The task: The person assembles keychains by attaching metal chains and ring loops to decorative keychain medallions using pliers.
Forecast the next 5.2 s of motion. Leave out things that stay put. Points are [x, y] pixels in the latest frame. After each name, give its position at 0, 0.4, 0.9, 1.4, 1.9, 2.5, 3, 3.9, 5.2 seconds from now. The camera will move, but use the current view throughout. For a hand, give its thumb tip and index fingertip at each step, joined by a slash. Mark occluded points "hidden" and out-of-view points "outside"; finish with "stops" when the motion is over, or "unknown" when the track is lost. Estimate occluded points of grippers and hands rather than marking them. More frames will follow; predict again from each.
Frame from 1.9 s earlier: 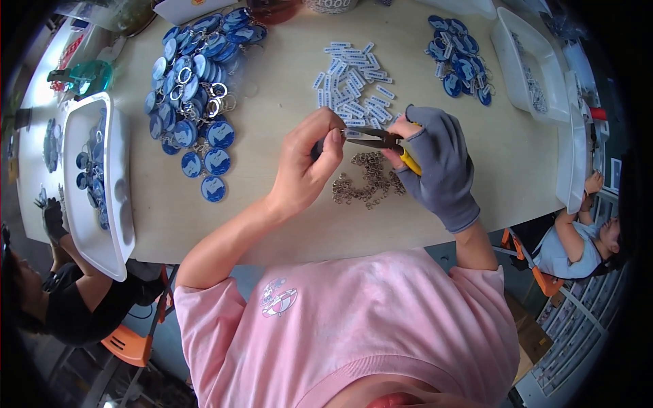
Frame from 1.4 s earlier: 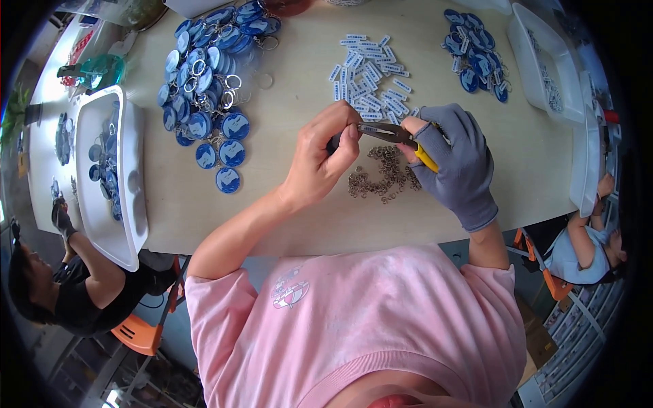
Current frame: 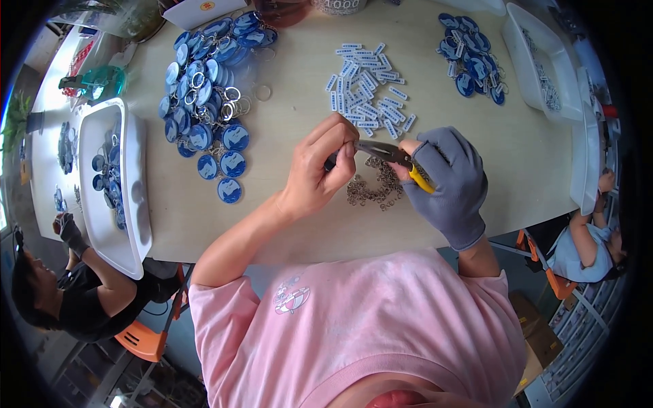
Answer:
yellow-handled pliers: [398, 155] [397, 154] [395, 157] [395, 156] [495, 96] [434, 171] [435, 162] [417, 102] [376, 106]
blue medallion keychain: hidden hidden hidden hidden hidden [230, 91] [216, 94] [320, 116] hidden
left hand: [347, 142]/[349, 150] [342, 139]/[348, 142] [342, 143]/[347, 142] [343, 136]/[348, 140] [265, 104]/[262, 86] [195, 74]/[212, 70] [186, 72]/[198, 67] [312, 110]/[318, 61] [345, 129]/[354, 78]
right hand: [398, 171]/[403, 147] [392, 166]/[405, 146] [398, 168]/[406, 148] [405, 166]/[407, 147] [484, 101]/[495, 97] [426, 179]/[433, 163] [428, 174]/[428, 156] [413, 111]/[421, 96] [357, 117]/[361, 104]

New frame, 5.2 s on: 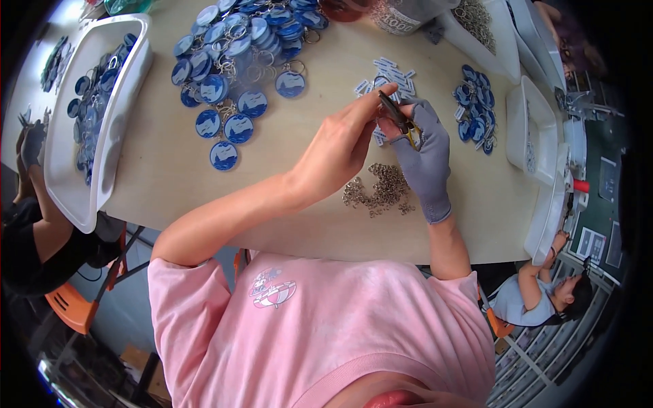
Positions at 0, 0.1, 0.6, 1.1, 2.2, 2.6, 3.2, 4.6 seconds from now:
yellow-handled pliers: [400, 119] [399, 117] [398, 120] [397, 121] [412, 161] [452, 119] [418, 116] [409, 147]
blue medallion keychain: hidden hidden hidden hidden [368, 150] [348, 133] [341, 123] [352, 144]
left hand: [363, 130]/[393, 88] [364, 130]/[391, 84] [364, 130]/[389, 82] [362, 135]/[389, 85] [385, 141]/[382, 151] [357, 116]/[350, 135] [364, 117]/[360, 130] [369, 137]/[360, 145]
right hand: [380, 123]/[386, 114] [380, 121]/[387, 112] [382, 123]/[389, 113] [381, 125]/[389, 118] [394, 151]/[397, 137] [429, 121]/[434, 112] [411, 120]/[420, 111] [420, 155]/[416, 132]

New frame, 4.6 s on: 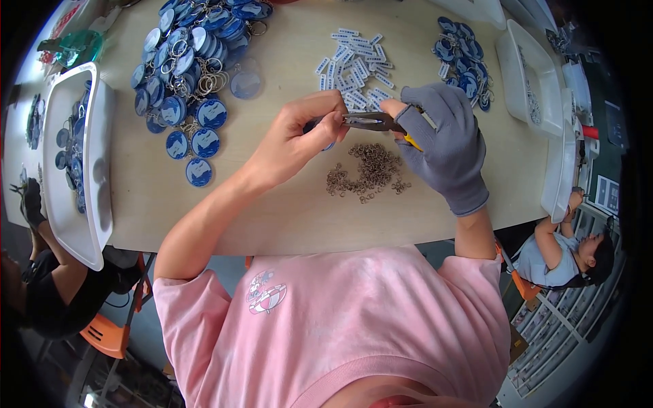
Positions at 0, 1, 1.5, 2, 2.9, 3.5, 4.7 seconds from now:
yellow-handled pliers: [387, 122] [441, 112] [446, 131] [409, 162] [379, 89] stops
blue medallion keychain: [319, 133] [392, 110] hidden hidden hidden hidden hidden
blue medallion keychain: [246, 85] [246, 85] [240, 87] [273, 63] [323, 103] [330, 107] [326, 92]
left hand: [335, 121]/[330, 131] [334, 103]/[322, 81] [234, 57]/[228, 55] [237, 48]/[259, 9] [330, 107]/[339, 52] [334, 106]/[348, 52] [335, 104]/[349, 52]
right hand: [402, 128]/[389, 105] [443, 113]/[442, 100] [435, 135]/[442, 127] [403, 167]/[413, 155] [352, 99]/[355, 97] [357, 100]/[365, 94] [353, 98]/[359, 93]

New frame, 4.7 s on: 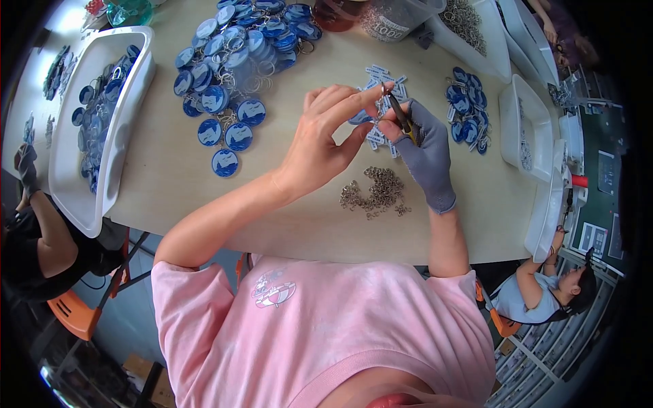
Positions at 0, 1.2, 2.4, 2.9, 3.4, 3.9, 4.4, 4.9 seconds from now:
yellow-handled pliers: [404, 121] [399, 130] [395, 126] [401, 124] [400, 155] [401, 173] [397, 175] [429, 133]
blue medallion keychain: [360, 115] [360, 129] [355, 130] [360, 128] [365, 144] [369, 160] [358, 153] [341, 129]
left hand: [364, 128]/[388, 86] [367, 137]/[384, 85] [360, 132]/[382, 83] [364, 133]/[379, 89] [378, 138]/[392, 127] [375, 146]/[375, 159] [375, 153]/[374, 161] [348, 108]/[349, 125]
right hand: [380, 125]/[383, 122] [382, 134]/[389, 126] [375, 131]/[382, 128] [382, 128]/[388, 126] [388, 148]/[400, 135] [382, 161]/[395, 153] [380, 159]/[391, 155] [418, 133]/[425, 125]

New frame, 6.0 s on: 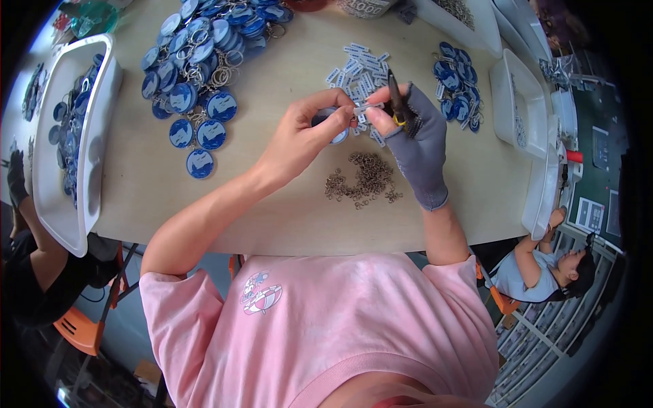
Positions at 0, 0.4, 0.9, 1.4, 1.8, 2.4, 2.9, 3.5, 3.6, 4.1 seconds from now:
yellow-handled pliers: [398, 105] [393, 97] [404, 131] [387, 136] [386, 142] [423, 137] [461, 133] [422, 190] [421, 192] [403, 184]
blue medallion keychain: [333, 125] [325, 121] [324, 141] [325, 145] [324, 149] [374, 137] hidden hidden hidden hidden
blue medallion keychain: [221, 106] [221, 106] [221, 106] [221, 106] [221, 106] [221, 106] [221, 106] [300, 116] [305, 115] [364, 130]
small white label tag: [363, 109] [360, 108] [358, 113] [360, 114] [359, 114] [390, 128] hidden hidden hidden hidden
left hand: [352, 110]/[349, 126] [349, 114]/[349, 120] [348, 126]/[348, 137] [348, 133]/[343, 144] [347, 137]/[339, 151] [352, 127]/[343, 118] [208, 110]/[211, 83] [277, 113]/[283, 86] [281, 112]/[294, 85] [325, 125]/[335, 94]
right hand: [372, 113]/[372, 101] [370, 104]/[367, 93] [411, 136]/[398, 104] [393, 143]/[391, 122] [393, 150]/[394, 134] [430, 140]/[432, 129] [451, 131]/[457, 125] [407, 193]/[415, 180] [406, 195]/[414, 182] [395, 188]/[404, 177]

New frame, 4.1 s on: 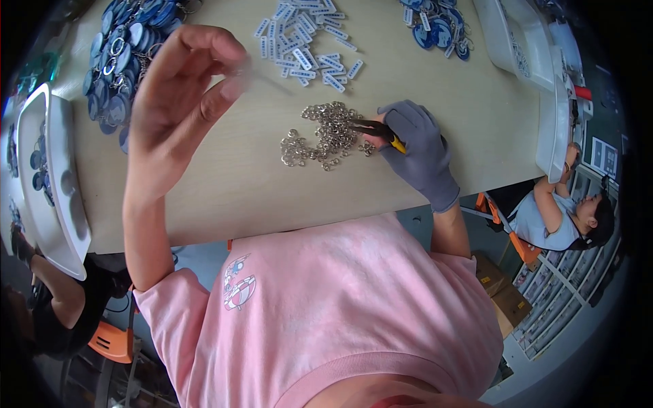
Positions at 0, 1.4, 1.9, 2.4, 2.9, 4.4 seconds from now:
yellow-handled pliers: [384, 132] [344, 73] [331, 140] [328, 114] [368, 98] [334, 51]
blue medallion keychain: [267, 81] hidden [285, 119] [277, 118] [295, 104] [242, 78]
left hand: [234, 89]/[235, 50] [276, 72]/[279, 52] [294, 75]/[319, 84] [290, 74]/[301, 82] [295, 82]/[314, 83] [268, 65]/[276, 75]
right hand: [374, 138]/[382, 123] [322, 74]/[314, 49] [319, 97]/[311, 100] [317, 84]/[305, 68] [315, 79]/[322, 64] [290, 62]/[289, 52]

